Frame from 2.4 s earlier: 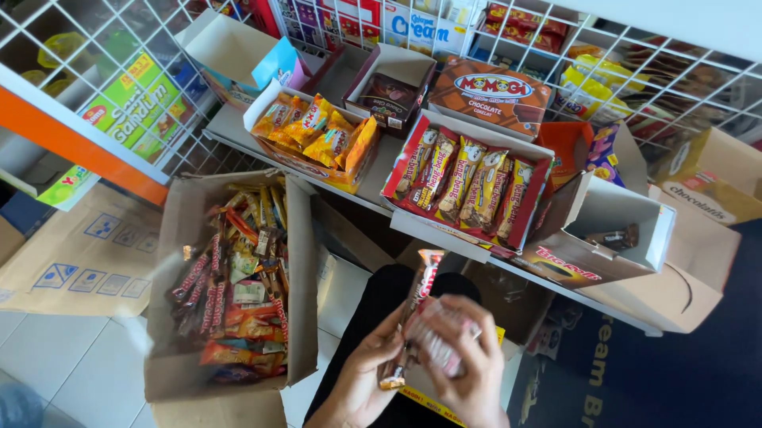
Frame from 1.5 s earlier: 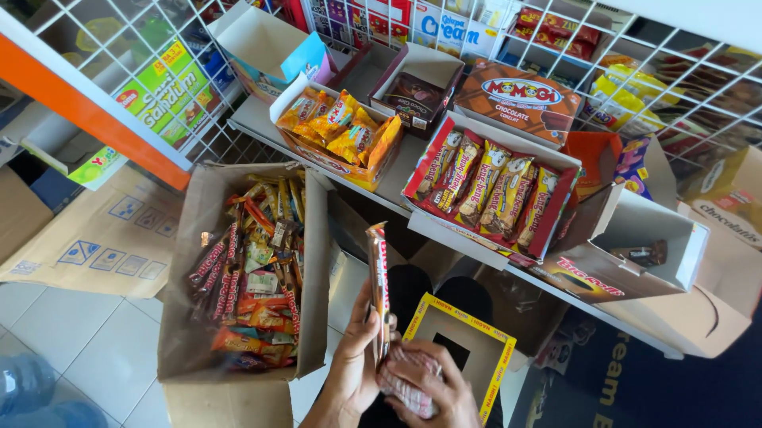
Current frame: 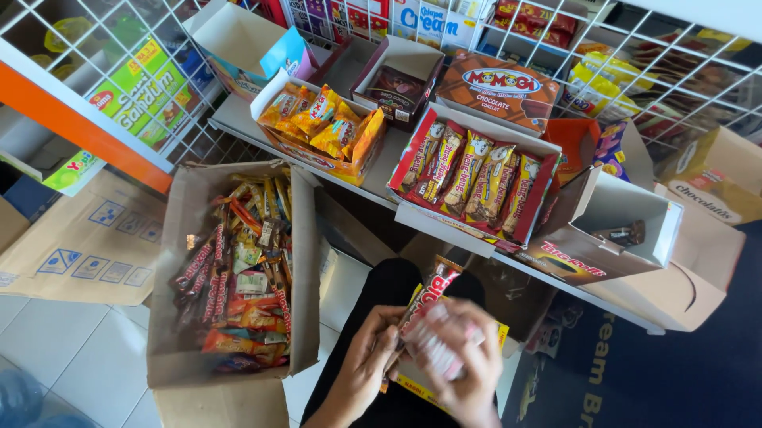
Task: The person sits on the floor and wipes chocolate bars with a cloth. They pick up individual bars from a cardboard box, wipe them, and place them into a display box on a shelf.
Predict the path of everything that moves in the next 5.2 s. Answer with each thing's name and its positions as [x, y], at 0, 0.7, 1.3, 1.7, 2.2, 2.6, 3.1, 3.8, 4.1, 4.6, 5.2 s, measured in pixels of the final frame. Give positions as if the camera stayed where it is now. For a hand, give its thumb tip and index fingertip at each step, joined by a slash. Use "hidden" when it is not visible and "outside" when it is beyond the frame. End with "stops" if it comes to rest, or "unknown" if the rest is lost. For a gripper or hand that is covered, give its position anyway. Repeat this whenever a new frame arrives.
red and white checked cloth: [441, 342] [482, 329] [479, 351] [456, 357] [430, 342] [411, 345] [440, 358] [471, 410] [467, 395] [473, 363] [463, 361]
brown Big Rolls chocolate bar: [421, 311] [431, 325] [416, 343] [391, 317] [413, 319] [400, 316] [416, 337] [450, 382] [437, 356] [436, 337] [443, 340]
left hand: [389, 328]/[405, 316] [406, 337]/[418, 326] [387, 338]/[371, 281] [393, 329]/[404, 313] [393, 334]/[408, 316] [389, 354]/[395, 306] [399, 379]/[413, 321] [433, 411]/[450, 371] [421, 409]/[429, 354] [435, 390]/[426, 332] [417, 364]/[423, 334]
right hand: [421, 350]/[433, 319] [459, 342]/[476, 312] [474, 344]/[473, 320] [443, 359]/[459, 345] [405, 358]/[413, 334] [392, 356]/[412, 327] [413, 364]/[449, 336] [453, 414]/[478, 393] [453, 402]/[469, 375] [461, 367]/[480, 338] [477, 360]/[486, 332]

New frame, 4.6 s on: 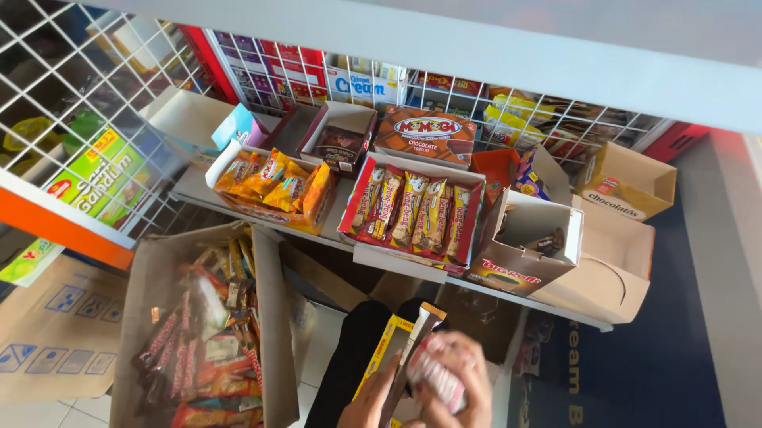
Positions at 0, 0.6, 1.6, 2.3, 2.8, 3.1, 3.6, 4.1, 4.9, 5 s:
red and white checked cloth: [436, 374] [429, 376] [466, 392] [500, 392] [503, 404] [476, 374] [387, 374] [430, 369] [397, 390] [407, 392]
brown Big Rolls chocolate bar: [406, 360] [416, 364] [511, 240] hidden hidden hidden hidden hidden hidden hidden
brown Big Rolls chocolate bar: hidden hidden hidden hidden hidden hidden hidden [221, 339] [392, 354] [399, 363]
left hand: [412, 413]/[395, 357] [394, 393]/[397, 361] [467, 264]/[471, 240] [553, 196]/[566, 184] [508, 270]/[514, 241] [316, 355]/[311, 336] [196, 373]/[185, 365] [223, 370]/[213, 363] [382, 421]/[386, 351] outside/[387, 357]
right hand: [426, 382]/[437, 349] [442, 373]/[446, 345] [446, 396]/[467, 373] [477, 392]/[500, 375] [490, 400]/[506, 381] [457, 374]/[465, 358] [372, 385]/[383, 350] [416, 376]/[430, 344] [389, 403]/[395, 367] [396, 402]/[406, 366]

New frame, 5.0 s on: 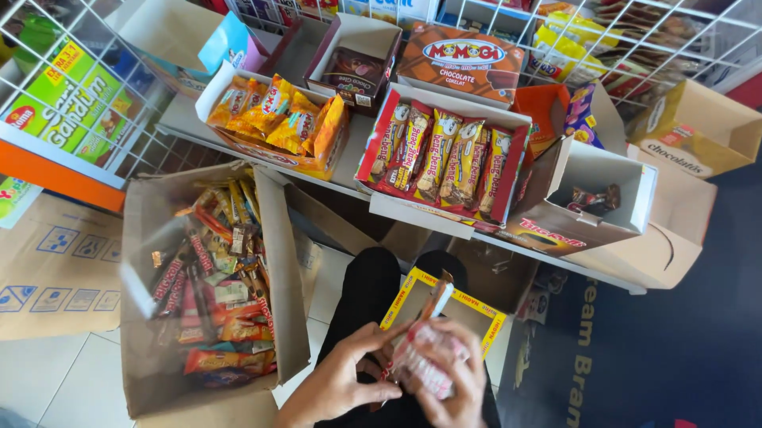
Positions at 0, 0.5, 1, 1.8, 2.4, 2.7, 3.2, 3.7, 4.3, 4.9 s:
red and white checked cloth: [429, 359] [455, 318] [500, 320] [410, 385] [416, 352] [410, 368] [451, 304] [450, 309] [417, 305] [378, 370]
brown Big Rolls chocolate bar: [419, 328] [398, 353] [416, 353] [391, 314] [384, 329] [382, 313] [393, 338] [397, 328] [365, 340] [363, 310]
left hand: [399, 396]/[406, 320] [391, 393]/[411, 329] [412, 388]/[425, 329] [384, 326]/[387, 290] [381, 340]/[390, 301] [375, 322]/[381, 287] [393, 344]/[400, 306] [404, 363]/[406, 305] [352, 316]/[389, 297] [351, 307]/[367, 288]
right hand: [416, 368]/[428, 334] [445, 325]/[463, 293] [480, 322]/[503, 301] [393, 400]/[398, 370] [400, 369]/[402, 335] [390, 390]/[391, 367] [428, 317]/[443, 287] [432, 324]/[446, 291] [403, 317]/[416, 282] [373, 381]/[369, 349]

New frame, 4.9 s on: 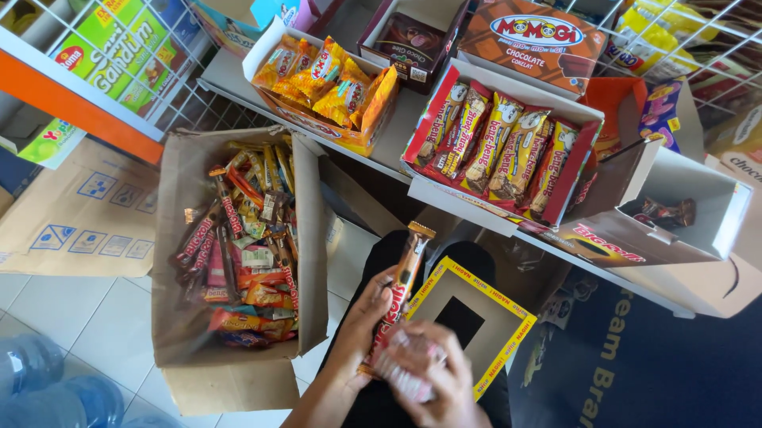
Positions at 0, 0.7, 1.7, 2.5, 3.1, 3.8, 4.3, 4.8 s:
red and white checked cloth: [408, 363] [439, 343] [442, 359] [443, 352] [438, 363] [531, 354] [524, 328] [499, 324]
brown Big Rolls chocolate bar: [396, 297] [412, 325] [426, 329] [415, 324] [401, 297] [705, 157] hidden hidden
left hand: [386, 293]/[402, 274] [411, 335]/[419, 305] [423, 321]/[437, 303] [404, 300]/[424, 304] [396, 280]/[412, 274] [696, 188]/[701, 159] [672, 194]/[698, 144] [268, 236]/[264, 208]
right hand: [401, 372]/[403, 341] [429, 353]/[443, 323] [431, 369]/[447, 340] [421, 370]/[429, 338] [422, 382]/[429, 348] [505, 354]/[534, 333] [507, 330]/[527, 308] unknown

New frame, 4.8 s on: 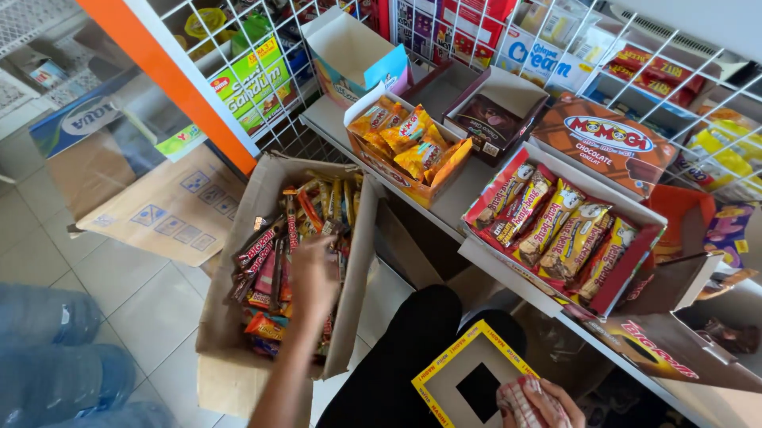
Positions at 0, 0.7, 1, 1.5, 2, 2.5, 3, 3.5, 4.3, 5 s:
red and white checked cloth: [528, 415] [480, 389] [509, 375] [507, 384] [488, 339] [483, 356] [468, 398] [486, 393] outside outside
brown Big Rolls chocolate bar: [277, 273] [329, 281] [451, 364] [446, 400] [413, 387] [425, 373] [444, 378] [451, 380] [464, 388] [471, 412]
left hand: [330, 264]/[334, 239] [327, 284]/[329, 263] [449, 363]/[463, 339] [459, 376]/[470, 372] [414, 358]/[432, 350] [425, 351]/[443, 343] [441, 360]/[459, 352] [449, 359]/[466, 356] [467, 369]/[483, 361] [482, 399]/[494, 384]

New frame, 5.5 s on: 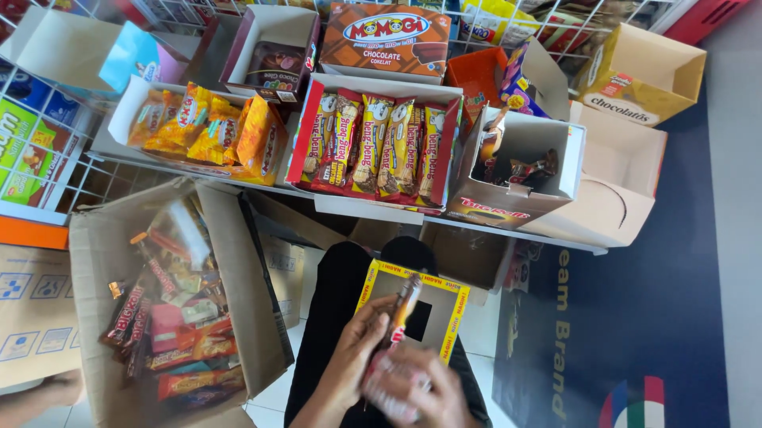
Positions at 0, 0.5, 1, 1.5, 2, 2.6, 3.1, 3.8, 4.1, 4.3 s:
red and white checked cloth: [396, 384] [398, 387] [439, 359] [477, 339] [527, 347] [484, 364] [470, 369] [415, 385] [483, 315] [433, 347]
brown Big Rolls chocolate bar: [393, 333] [393, 338] [405, 353] [417, 366] [444, 363] [442, 355] [440, 364] [427, 325] [416, 353] [412, 336]
left hand: [384, 316]/[398, 301] [386, 312]/[403, 306] [406, 326]/[425, 319] [426, 331]/[445, 321] [459, 332]/[477, 326] [449, 325]/[464, 316] [449, 332]/[459, 320] [423, 301]/[438, 294] [430, 320]/[445, 312] [414, 306]/[431, 299]
right hand: [392, 398]/[382, 375] [394, 398]/[392, 367] [424, 374]/[433, 343] [451, 357]/[468, 325] [500, 356]/[526, 329] [465, 377]/[479, 354] [460, 377]/[472, 352] [411, 399]/[412, 365] [458, 329]/[471, 296] [423, 362]/[430, 328]

